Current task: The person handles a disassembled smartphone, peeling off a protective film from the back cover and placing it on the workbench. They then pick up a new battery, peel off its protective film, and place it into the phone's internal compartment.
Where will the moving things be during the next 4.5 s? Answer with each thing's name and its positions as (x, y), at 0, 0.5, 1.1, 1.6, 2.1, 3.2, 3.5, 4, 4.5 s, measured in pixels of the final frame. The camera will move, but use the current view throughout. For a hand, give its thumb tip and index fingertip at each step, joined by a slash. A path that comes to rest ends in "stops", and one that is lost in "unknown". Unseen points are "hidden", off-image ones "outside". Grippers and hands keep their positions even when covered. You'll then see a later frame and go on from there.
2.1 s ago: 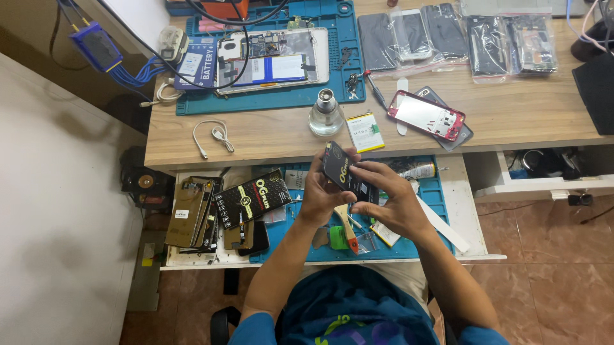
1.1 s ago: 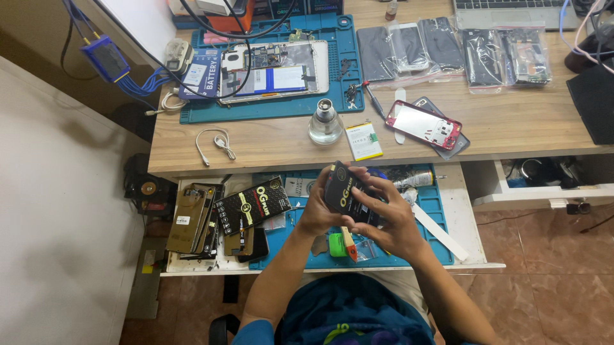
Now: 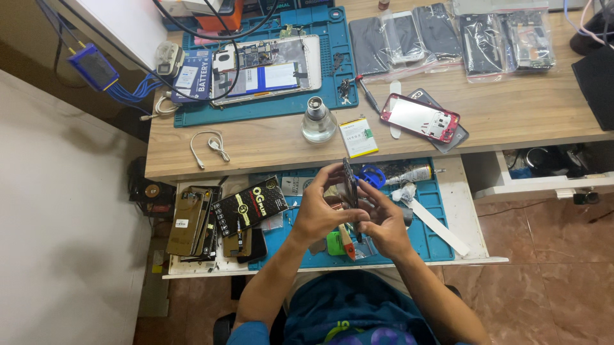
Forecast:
black OG Plus phone screen: (353, 195) (373, 194) (399, 182) (381, 197) (370, 200) (362, 199) (360, 199) (362, 199) (355, 193)
phone chassis with exposed circuit board: (348, 193) (354, 194) (306, 187) (344, 198) (343, 195) (341, 197) (338, 195) (330, 201) (315, 197)
left hand: (368, 219)/(346, 165) (372, 213)/(352, 163) (307, 179)/(317, 152) (353, 206)/(374, 191) (345, 214)/(364, 188) (346, 215)/(361, 186) (344, 211)/(359, 184) (342, 206)/(359, 185) (325, 197)/(344, 176)
right hand: (355, 229)/(362, 181) (375, 215)/(372, 185) (422, 190)/(388, 176) (405, 203)/(381, 194) (393, 175)/(388, 167) (380, 175)/(379, 172) (378, 171)/(378, 171) (374, 168)/(375, 165) (396, 153)/(395, 155)

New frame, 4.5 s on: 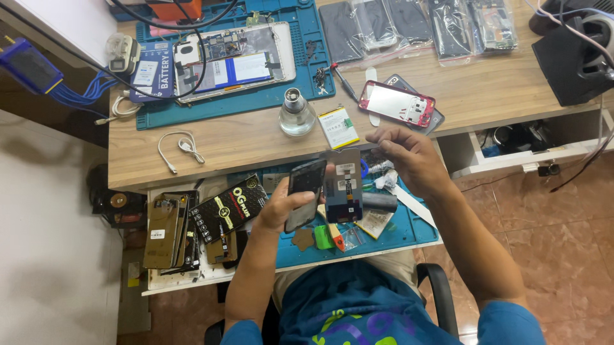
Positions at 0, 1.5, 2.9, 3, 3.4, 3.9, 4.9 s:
black OG Plus phone screen: (343, 187) (337, 182) (337, 174) (340, 175) (331, 172) (319, 179) (326, 187)
phone chassis with exposed circuit board: (303, 195) (292, 194) (299, 179) (298, 179) (304, 180) (310, 185) hidden
left hand: (314, 194)/(332, 170) (292, 194)/(313, 165) (267, 180)/(294, 144) (266, 181)/(292, 144) (282, 185)/(298, 146) (310, 196)/(306, 152) (321, 209)/(322, 156)
right hand: (381, 143)/(380, 144) (359, 183)/(326, 176) (343, 214)/(362, 155) (344, 214)/(363, 155) (336, 210)/(353, 151) (329, 214)/(331, 159) (333, 221)/(328, 182)

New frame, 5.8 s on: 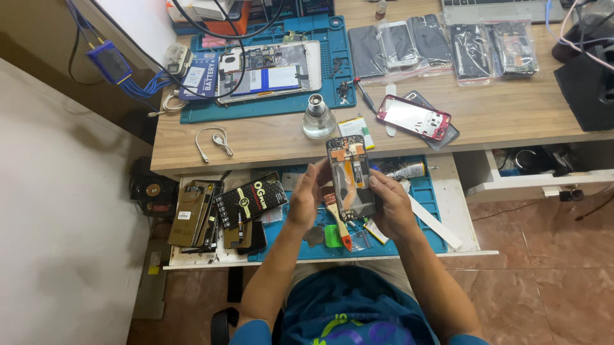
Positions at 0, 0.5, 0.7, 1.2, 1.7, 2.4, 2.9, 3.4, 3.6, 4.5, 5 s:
phone chassis with exposed circuit board: (351, 177) (345, 199) (337, 194) (333, 171) (337, 170) (342, 175) stops
left hand: (310, 167)/(337, 157) (323, 174)/(360, 181) (309, 176)/(353, 175) (317, 153)/(349, 153) (322, 154)/(356, 160) (327, 161)/(358, 166) (327, 161)/(358, 167) (326, 165)/(358, 168) (329, 169)/(356, 168) (328, 159)/(353, 167) (326, 159)/(360, 166)
right hand: (370, 180)/(356, 167) (366, 196)/(363, 194) (355, 200)/(357, 199) (355, 147)/(350, 135) (353, 142)/(349, 133) (353, 149)/(353, 140) (355, 152)/(354, 141) (354, 152)/(353, 139) (356, 156)/(357, 140) (357, 158)/(349, 144) (358, 159)/(349, 144)

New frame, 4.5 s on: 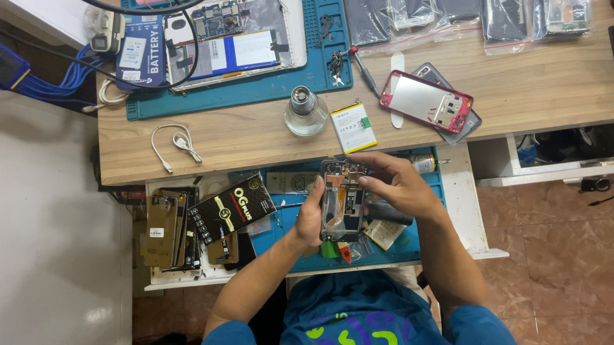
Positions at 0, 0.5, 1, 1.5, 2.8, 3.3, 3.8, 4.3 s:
phone chassis with exposed circuit board: (342, 200) (343, 201) (342, 201) (342, 201) (342, 202) (338, 202) (318, 178) hidden
left hand: (322, 178)/(354, 190) (319, 179)/(362, 185) (318, 177)/(351, 194) (319, 179)/(352, 194) (316, 179)/(361, 182) (311, 174)/(362, 191) (315, 184)/(296, 147) (317, 179)/(303, 159)
right hand: (359, 181)/(348, 158) (360, 180)/(348, 159) (355, 189)/(344, 159) (353, 189)/(342, 159) (355, 176)/(352, 157) (346, 173)/(347, 151) (313, 212)/(319, 177) (333, 187)/(330, 174)

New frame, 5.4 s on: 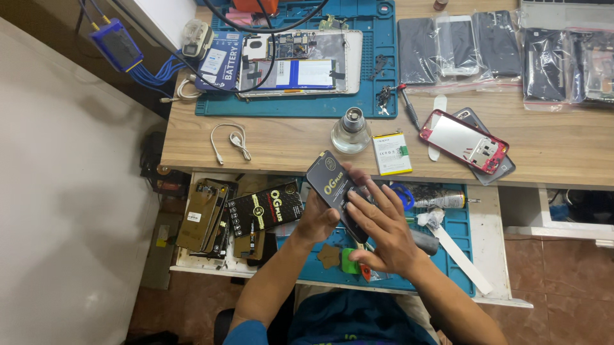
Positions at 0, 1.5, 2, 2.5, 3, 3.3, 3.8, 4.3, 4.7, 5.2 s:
phone chassis with exposed circuit board: hidden (329, 180) (332, 182) (340, 185) (345, 189) (349, 191) (342, 189) (335, 183) (351, 191) (357, 195)
left hand: (338, 215)/(348, 163) (298, 174)/(346, 168) (303, 178)/(346, 171) (316, 183)/(353, 171) (323, 181)/(359, 174) (325, 177)/(363, 178) (318, 183)/(357, 175) (310, 181)/(352, 171) (339, 191)/(369, 184) (347, 198)/(381, 206)
right hand: (349, 262)/(347, 207) (356, 214)/(360, 192) (340, 227)/(344, 192) (344, 221)/(348, 186) (347, 220)/(352, 181) (347, 217)/(354, 181) (347, 224)/(349, 188) (330, 232)/(346, 204) (344, 222)/(349, 202) (362, 205)/(373, 201)

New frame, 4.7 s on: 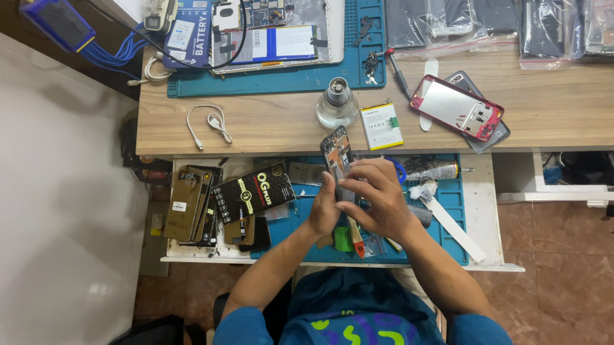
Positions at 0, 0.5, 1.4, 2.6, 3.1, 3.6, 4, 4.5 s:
phone chassis with exposed circuit board: (341, 170) (347, 174) (342, 167) (343, 171) (345, 173) (352, 175) (341, 170) (335, 167)
left hand: (327, 170)/(359, 161) (336, 178)/(373, 183) (326, 168)/(362, 163) (334, 188)/(354, 160) (332, 181)/(358, 160) (332, 168)/(371, 179) (327, 162)/(361, 166) (307, 156)/(351, 155)
right hand: (334, 204)/(338, 183) (352, 184)/(363, 180) (335, 198)/(342, 179) (352, 184)/(350, 189) (346, 187)/(345, 189) (350, 182)/(352, 171) (345, 187)/(347, 176) (335, 211)/(339, 192)

